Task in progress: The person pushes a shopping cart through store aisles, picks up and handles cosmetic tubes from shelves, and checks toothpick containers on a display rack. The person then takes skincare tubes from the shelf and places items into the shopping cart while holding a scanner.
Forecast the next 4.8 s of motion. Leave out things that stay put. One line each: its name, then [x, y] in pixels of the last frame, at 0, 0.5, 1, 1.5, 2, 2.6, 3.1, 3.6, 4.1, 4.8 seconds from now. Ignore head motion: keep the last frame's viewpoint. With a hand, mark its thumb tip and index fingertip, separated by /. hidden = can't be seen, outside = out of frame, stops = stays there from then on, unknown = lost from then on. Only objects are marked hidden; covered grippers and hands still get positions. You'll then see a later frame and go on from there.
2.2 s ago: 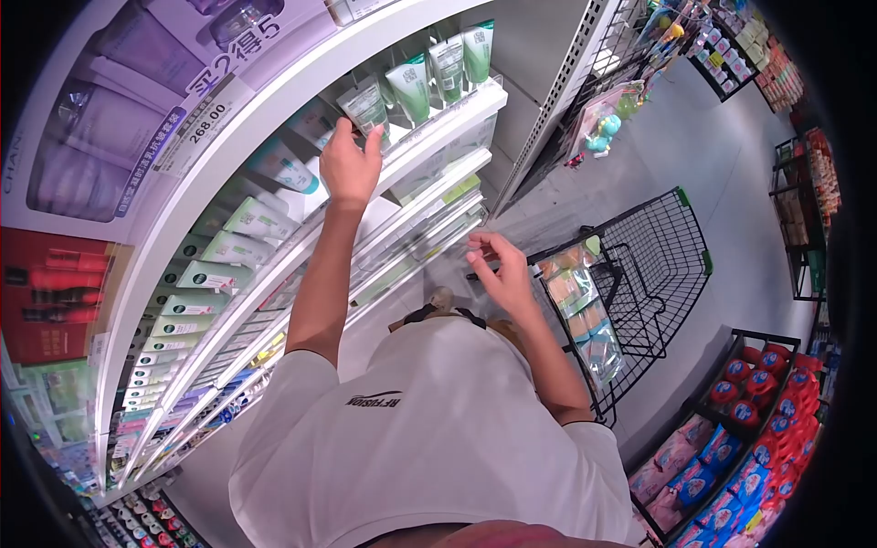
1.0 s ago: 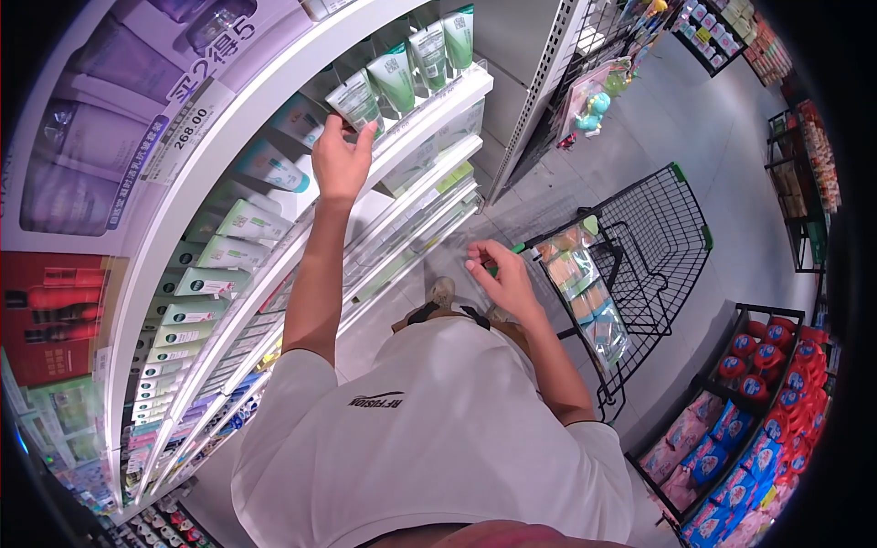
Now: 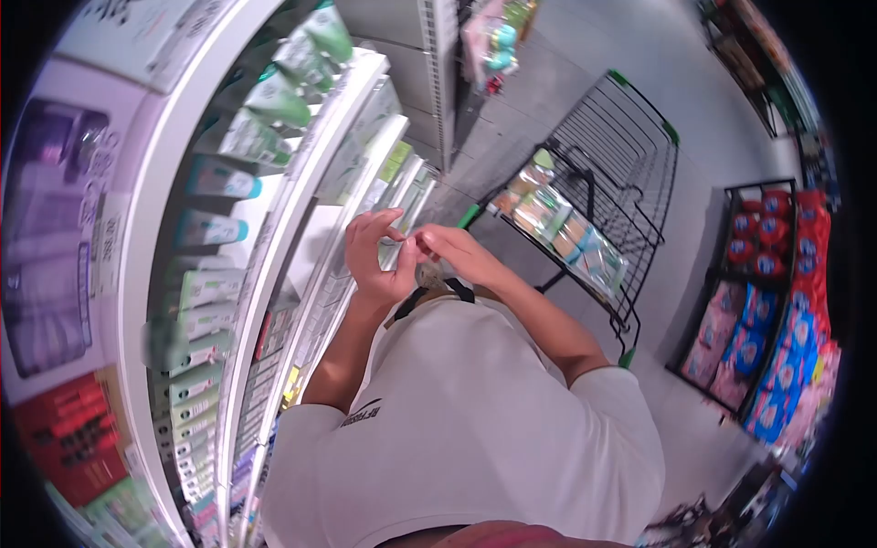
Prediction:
black wire shopping cart with green trim: [589, 199] [589, 199] [609, 208] [616, 218] [628, 255] [615, 346] [596, 413] [563, 472] [531, 511] [484, 537]
left hand: [408, 241]/[394, 214] [505, 253]/[514, 229] [560, 242]/[558, 226] [561, 258]/[553, 251] [563, 259]/[565, 252] [568, 320]/[573, 320] [570, 386]/[570, 382] [555, 439]/[555, 433] [549, 477]/[552, 472] [518, 514]/[521, 511]
right hand: [425, 235]/[415, 249] [496, 240]/[489, 264] [624, 279]/[623, 286] [617, 296]/[617, 305] [603, 335]/[598, 347] [559, 402]/[549, 413] [531, 448]/[520, 453] [501, 482]/[488, 483] [488, 500]/[473, 497] [460, 518]/[447, 509]

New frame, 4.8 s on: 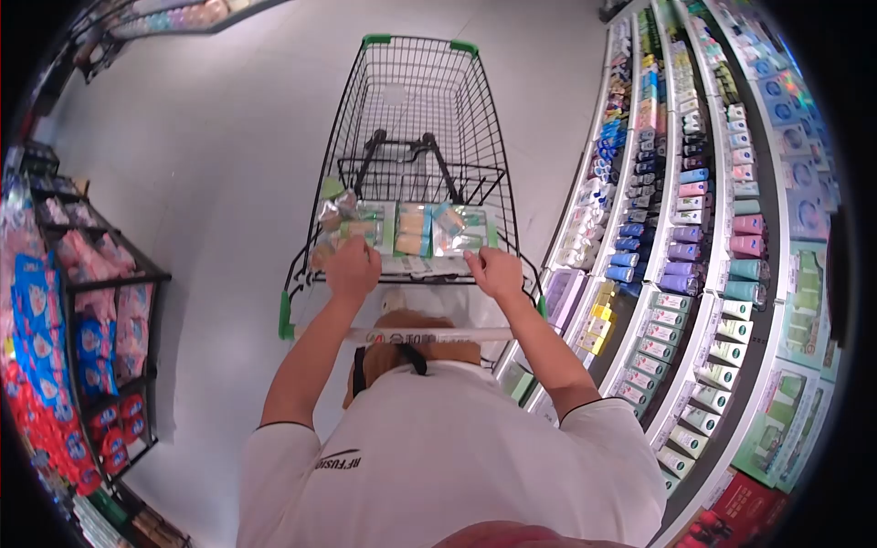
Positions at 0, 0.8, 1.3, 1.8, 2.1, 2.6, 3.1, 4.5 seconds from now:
black wire shopping cart with green trim: [414, 171] [520, 105] [557, 81] [569, 57] [572, 43] [577, 18] [586, 10] outside
left hand: [369, 249]/[363, 252] [459, 163]/[466, 150] [508, 115]/[513, 109] [525, 77]/[529, 74] [538, 55]/[536, 57] [548, 27]/[544, 31] [560, 14]/[556, 18] outside
right hand: [466, 255]/[484, 268] [551, 189]/[559, 206] [580, 152]/[588, 167] [591, 114]/[598, 128] [595, 93]/[601, 106] [600, 58]/[607, 70] [607, 45]/[612, 56] [618, 13]/[622, 23]

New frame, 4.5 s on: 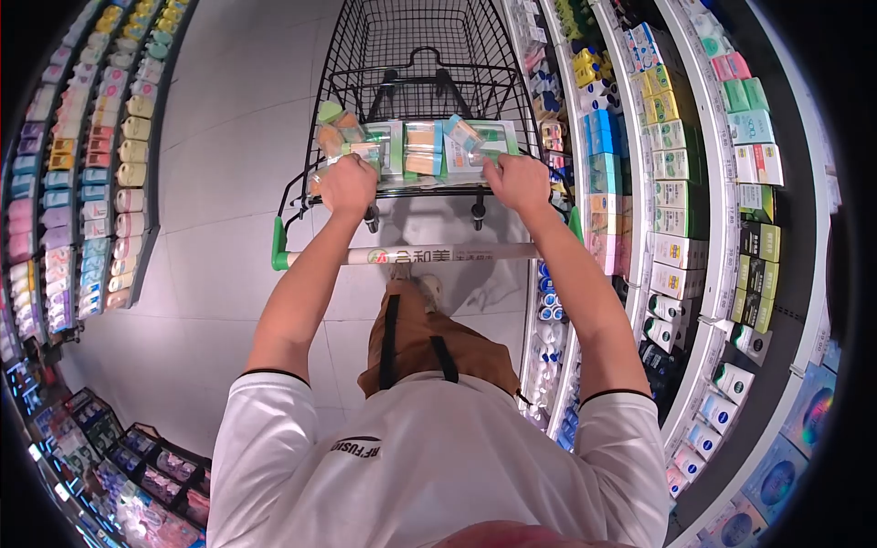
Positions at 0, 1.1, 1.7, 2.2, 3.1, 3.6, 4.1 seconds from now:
black wire shopping cart with green trim: [422, 85] outside outside outside outside outside outside
left hand: [361, 163]/[359, 168] [350, 14]/[351, 22] outside outside outside outside outside
right hand: [486, 162]/[504, 175] [453, 8]/[469, 20] outside outside outside outside outside

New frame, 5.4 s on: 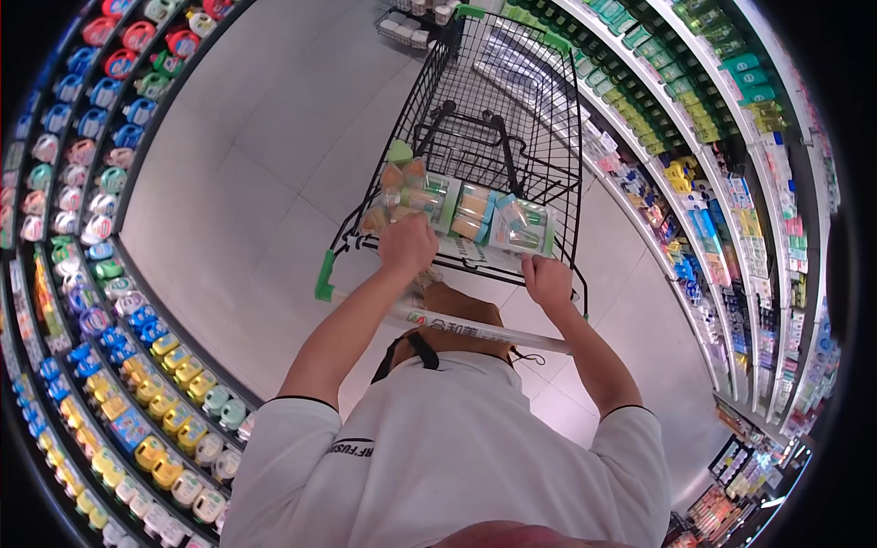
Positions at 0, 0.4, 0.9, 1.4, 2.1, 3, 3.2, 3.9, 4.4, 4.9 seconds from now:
black wire shopping cart with green trim: [486, 153] [493, 146] [483, 149] [481, 147] [493, 110] [493, 93] [503, 95] [527, 102] [537, 105] [534, 117]
toothpick container with blue lid: [513, 216] [513, 216] [513, 216] [513, 216] [513, 216] [513, 216] [513, 216] [513, 216] [513, 216] [487, 177]
left hand: [425, 227]/[421, 231] [416, 202]/[411, 203] [382, 169]/[376, 171] [382, 133]/[376, 136] [400, 67]/[392, 69] [418, 21]/[411, 25] [434, 19]/[429, 24] [473, 23]/[465, 20] stops
right hand: [524, 256]/[533, 271] [509, 248]/[516, 265] [452, 243]/[455, 266] [435, 222]/[436, 247] [422, 150]/[415, 177] [400, 92]/[386, 110] [413, 90]/[399, 108] [449, 80]/[434, 94] [449, 85]/[441, 100] [477, 95]/[495, 114]

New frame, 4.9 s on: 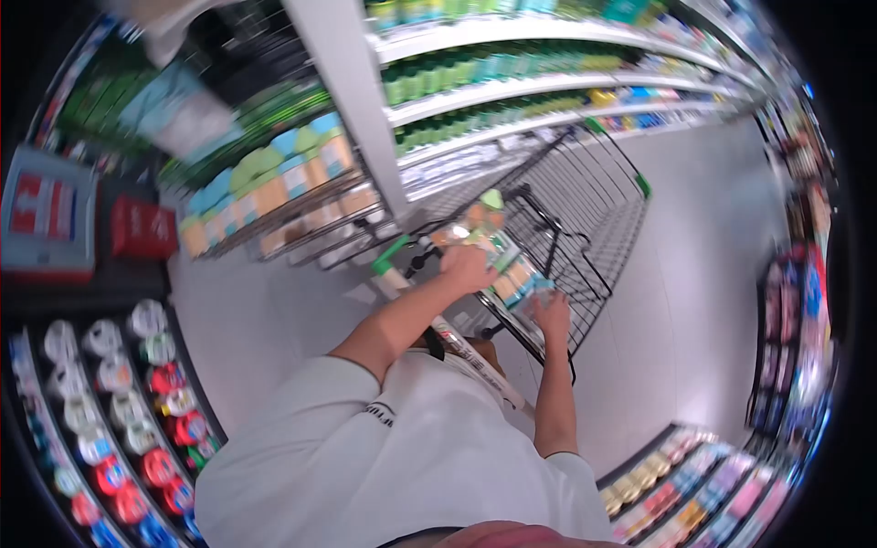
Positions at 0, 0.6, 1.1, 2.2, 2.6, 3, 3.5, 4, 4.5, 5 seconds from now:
toothpick container with blue lid: [543, 290] [559, 294] [506, 244] [256, 210] [242, 219] [233, 225] [223, 218] stops
left hand: [493, 270]/[474, 266] [497, 271]/[486, 265] [376, 265]/[354, 189] [205, 246]/[183, 207] [200, 247]/[185, 207] [202, 248]/[190, 209] [211, 252]/[187, 211] [350, 295]/[355, 284] [482, 319]/[484, 311] [482, 272]/[477, 246]
right hand: [534, 299]/[553, 294] [536, 297]/[555, 295] [432, 240]/[441, 231] [198, 230]/[214, 209] [192, 232]/[211, 206] [196, 238]/[212, 221] [219, 238]/[231, 222] [365, 278]/[370, 278] [472, 319]/[482, 305] [492, 313]/[502, 303]

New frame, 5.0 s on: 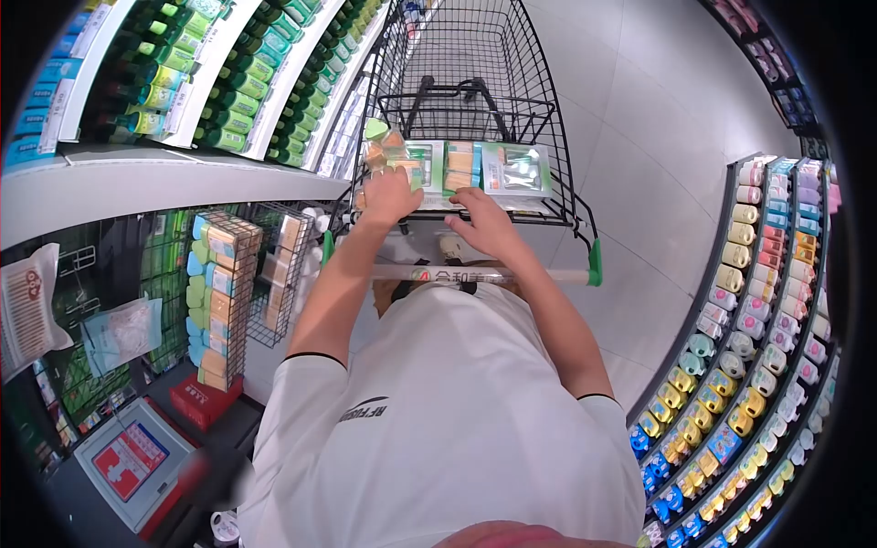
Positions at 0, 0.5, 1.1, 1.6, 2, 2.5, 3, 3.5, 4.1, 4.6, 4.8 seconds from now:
toothpick container with green lid: [404, 173] [405, 173] [387, 186] [272, 212] [206, 290] [204, 337] [211, 344] [215, 342] [208, 349] [210, 337] [210, 337]
left hand: [420, 190]/[397, 174] [421, 190]/[392, 170] [378, 195]/[367, 179] [250, 240]/[261, 220] [192, 307]/[208, 292] [187, 351]/[205, 343] [215, 370]/[181, 361] [221, 368]/[186, 358] [223, 364]/[187, 356] [224, 353]/[191, 339] [220, 352]/[185, 340]
right hand: [449, 220]/[454, 202] [447, 223]/[452, 201] [374, 221]/[382, 167] [253, 246]/[246, 202] [192, 319]/[177, 280] [191, 355]/[185, 326] [203, 358]/[200, 335] [209, 354]/[211, 333] [210, 358]/[202, 328] [247, 313]/[240, 283] [292, 251]/[296, 222]

